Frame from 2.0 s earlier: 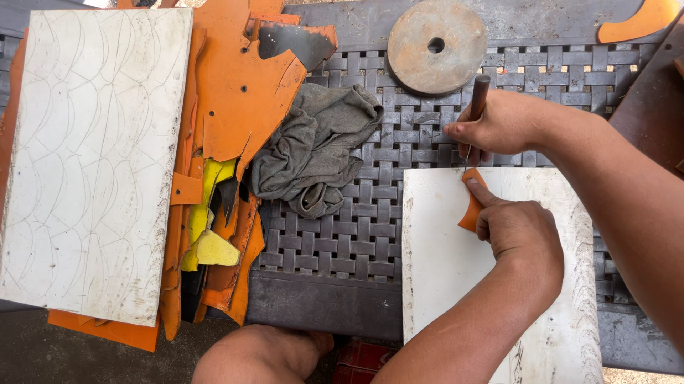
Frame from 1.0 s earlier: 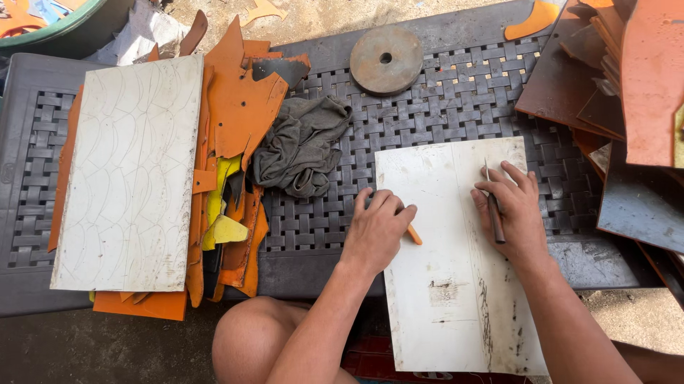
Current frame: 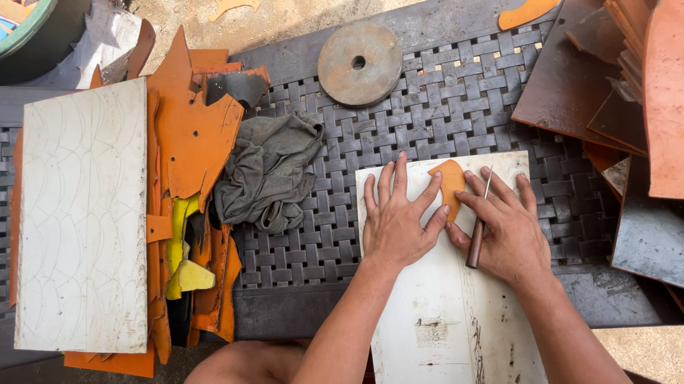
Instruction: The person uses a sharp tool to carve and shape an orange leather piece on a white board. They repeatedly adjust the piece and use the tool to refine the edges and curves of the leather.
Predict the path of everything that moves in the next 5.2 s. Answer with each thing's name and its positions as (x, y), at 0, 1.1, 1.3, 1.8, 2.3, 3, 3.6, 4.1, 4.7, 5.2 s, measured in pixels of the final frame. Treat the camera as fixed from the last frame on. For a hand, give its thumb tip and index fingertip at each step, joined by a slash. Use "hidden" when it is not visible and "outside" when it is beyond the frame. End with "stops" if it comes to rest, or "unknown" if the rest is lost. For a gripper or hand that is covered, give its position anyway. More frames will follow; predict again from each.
wooden-handled scribing tool: (478, 229) (478, 229) (477, 228) (478, 229) (479, 229) (479, 229) (479, 228) (477, 224) (513, 117) (508, 134)
left hand: (444, 210)/(439, 178) (443, 207)/(443, 180) (441, 207)/(443, 180) (443, 207)/(445, 179) (444, 208)/(444, 181) (430, 207)/(442, 178) (429, 207)/(442, 178) (447, 213)/(440, 178) (441, 194)/(443, 165) (440, 193)/(444, 165)
right hand: (445, 228)/(457, 196) (445, 227)/(457, 195) (446, 227)/(456, 195) (447, 227)/(459, 195) (448, 227)/(458, 195) (445, 229)/(458, 196) (444, 230)/(457, 194) (448, 227)/(457, 191) (483, 103)/(468, 134) (478, 120)/(467, 146)

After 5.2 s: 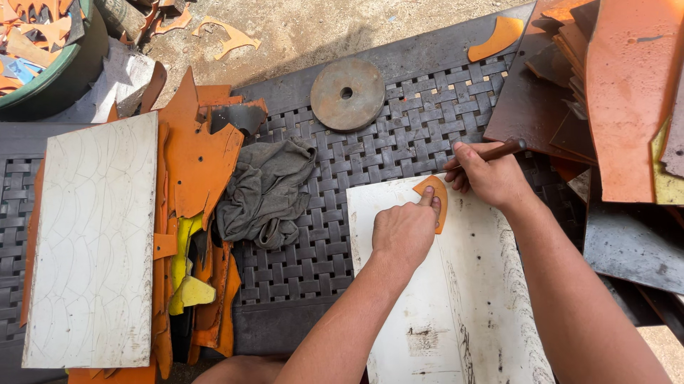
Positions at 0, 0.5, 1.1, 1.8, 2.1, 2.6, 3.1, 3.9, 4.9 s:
small curved orange template piece: (438, 201) (438, 199) (435, 200) (431, 200) (439, 229) (440, 231) (437, 215) (432, 207) (370, 287)
wooden-handled scribing tool: (486, 156) (486, 260) (443, 289) (556, 163) (441, 179) (437, 179) (415, 156) (487, 125) (479, 272)
scuffed white board: (444, 293) (444, 293) (444, 293) (444, 293) (444, 293) (444, 293) (444, 293) (444, 293) (420, 323)
left hand: (428, 211)/(431, 184) (423, 216)/(431, 185) (431, 208)/(433, 210) (467, 225)/(454, 215) (470, 255)/(468, 248) (465, 255)/(463, 248) (469, 246)/(458, 240) (461, 238)/(457, 229) (350, 283)/(369, 267)
right hand: (459, 144)/(451, 167) (463, 230)/(453, 242) (427, 260)/(429, 245) (500, 139)/(477, 156) (417, 193)/(426, 211) (410, 200)/(428, 219) (387, 172)/(406, 186) (451, 136)/(467, 148) (460, 245)/(460, 234)

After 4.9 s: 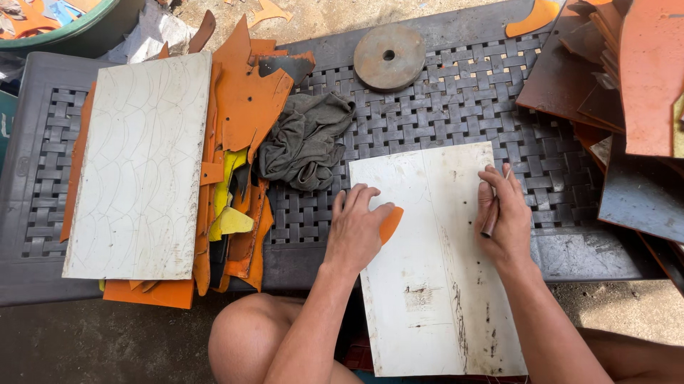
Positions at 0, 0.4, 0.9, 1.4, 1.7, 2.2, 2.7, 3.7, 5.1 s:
small curved orange template piece: (390, 224) (423, 203) (454, 173) (451, 174) stops
wooden-handled scribing tool: (493, 211) (462, 230) (480, 205) (474, 208) (474, 207) (473, 207) (473, 207) (473, 208) hidden
left hand: (371, 220)/(390, 207) (414, 217)/(421, 194) (446, 189)/(448, 171) (440, 185)/(445, 166) (442, 186)/(445, 167) (443, 188)/(445, 168) (443, 189)/(445, 168) (431, 185)/(444, 165) (427, 185)/(444, 164)
right hand: (478, 186)/(478, 178) (437, 226)/(444, 208) (453, 202)/(462, 174) stops

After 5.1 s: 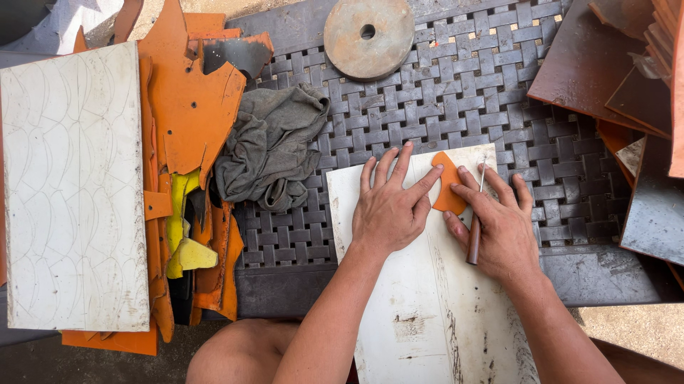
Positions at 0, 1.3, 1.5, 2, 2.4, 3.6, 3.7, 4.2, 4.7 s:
small curved orange template piece: (448, 183) (447, 179) (448, 179) (446, 179) (447, 169) (455, 173) (455, 176) (454, 178) (464, 203)
wooden-handled scribing tool: hidden (470, 222) (470, 221) (467, 221) (470, 221) (513, 174) (514, 198) (527, 258) (490, 255)
left hand: (423, 196)/(442, 170) (442, 202)/(441, 168) (442, 203)/(441, 169) (442, 202)/(439, 168) (446, 217)/(445, 171) (441, 200)/(439, 186) (441, 201)/(440, 179) (437, 195)/(434, 189) (446, 199)/(445, 193)

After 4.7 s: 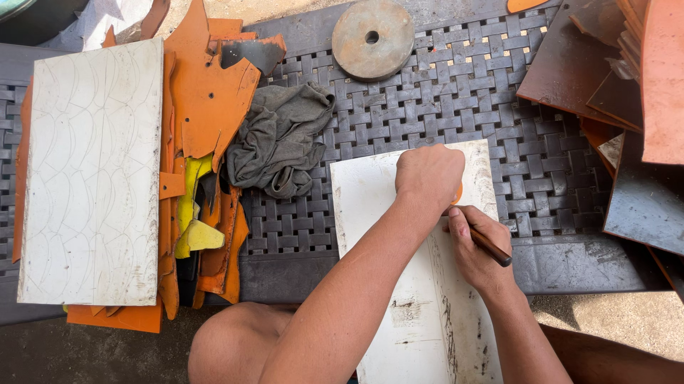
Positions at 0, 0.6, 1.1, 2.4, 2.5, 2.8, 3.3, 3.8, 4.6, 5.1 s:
small curved orange template piece: (457, 193) (435, 150) (438, 194) (440, 184) (439, 184) (440, 185) (441, 176) (417, 231) (464, 178) (472, 172)
wooden-handled scribing tool: (481, 241) (603, 205) (443, 139) (438, 103) (440, 101) (438, 102) (541, 106) (501, 248) (498, 219) (494, 220)
left hand: (440, 190)/(439, 184) (447, 181)/(448, 187) (464, 232)/(459, 220) (465, 228)/(456, 218) (464, 228)/(455, 216) (461, 226)/(452, 211) (467, 221)/(457, 199) (389, 242)/(405, 207) (462, 205)/(452, 171) (468, 196)/(462, 164)
right hand: (451, 211)/(446, 216) (567, 151)/(544, 163) (410, 158)/(426, 177) (412, 119)/(426, 139) (414, 120)/(427, 139) (413, 120)/(429, 140) (489, 102)/(482, 119) (479, 234)/(487, 220) (466, 218)/(473, 185) (469, 214)/(475, 186)

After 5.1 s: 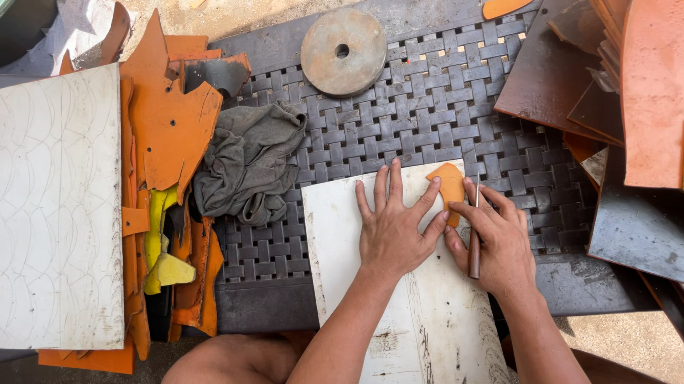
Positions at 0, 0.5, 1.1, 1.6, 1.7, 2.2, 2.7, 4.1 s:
wooden-handled scribing tool: (474, 239) (473, 239) (473, 238) (475, 238) (474, 239) (470, 237) (528, 210) (507, 213)
left hand: (448, 214)/(440, 181) (448, 215)/(438, 182) (447, 216)/(438, 184) (422, 215)/(437, 180) (422, 214)/(437, 180) (435, 212)/(435, 180) (429, 208)/(442, 184) (439, 194)/(434, 174)
right hand: (449, 233)/(454, 204) (449, 232)/(452, 204) (449, 232)/(452, 204) (447, 231)/(452, 205) (446, 230)/(452, 204) (443, 235)/(450, 208) (486, 181)/(471, 174) (478, 182)/(470, 195)

